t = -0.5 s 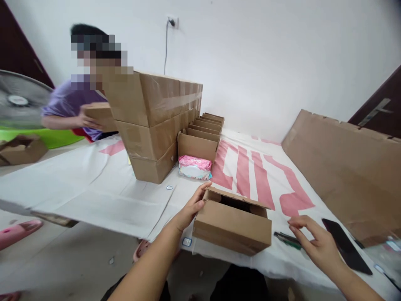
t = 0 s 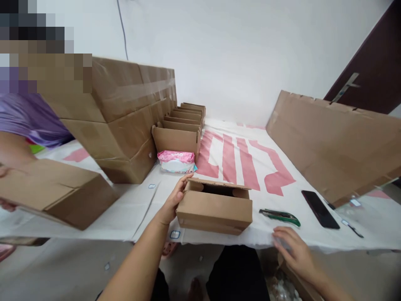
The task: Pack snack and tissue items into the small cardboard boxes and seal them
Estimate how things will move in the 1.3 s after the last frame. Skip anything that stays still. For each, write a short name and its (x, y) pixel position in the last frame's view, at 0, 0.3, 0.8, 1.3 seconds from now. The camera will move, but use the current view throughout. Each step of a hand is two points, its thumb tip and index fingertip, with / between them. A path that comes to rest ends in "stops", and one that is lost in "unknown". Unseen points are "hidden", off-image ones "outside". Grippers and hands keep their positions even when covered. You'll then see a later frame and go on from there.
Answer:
right hand: (279, 240)/(273, 235) (270, 214)/(265, 210) (279, 227)/(271, 223) (303, 229)/(295, 224)

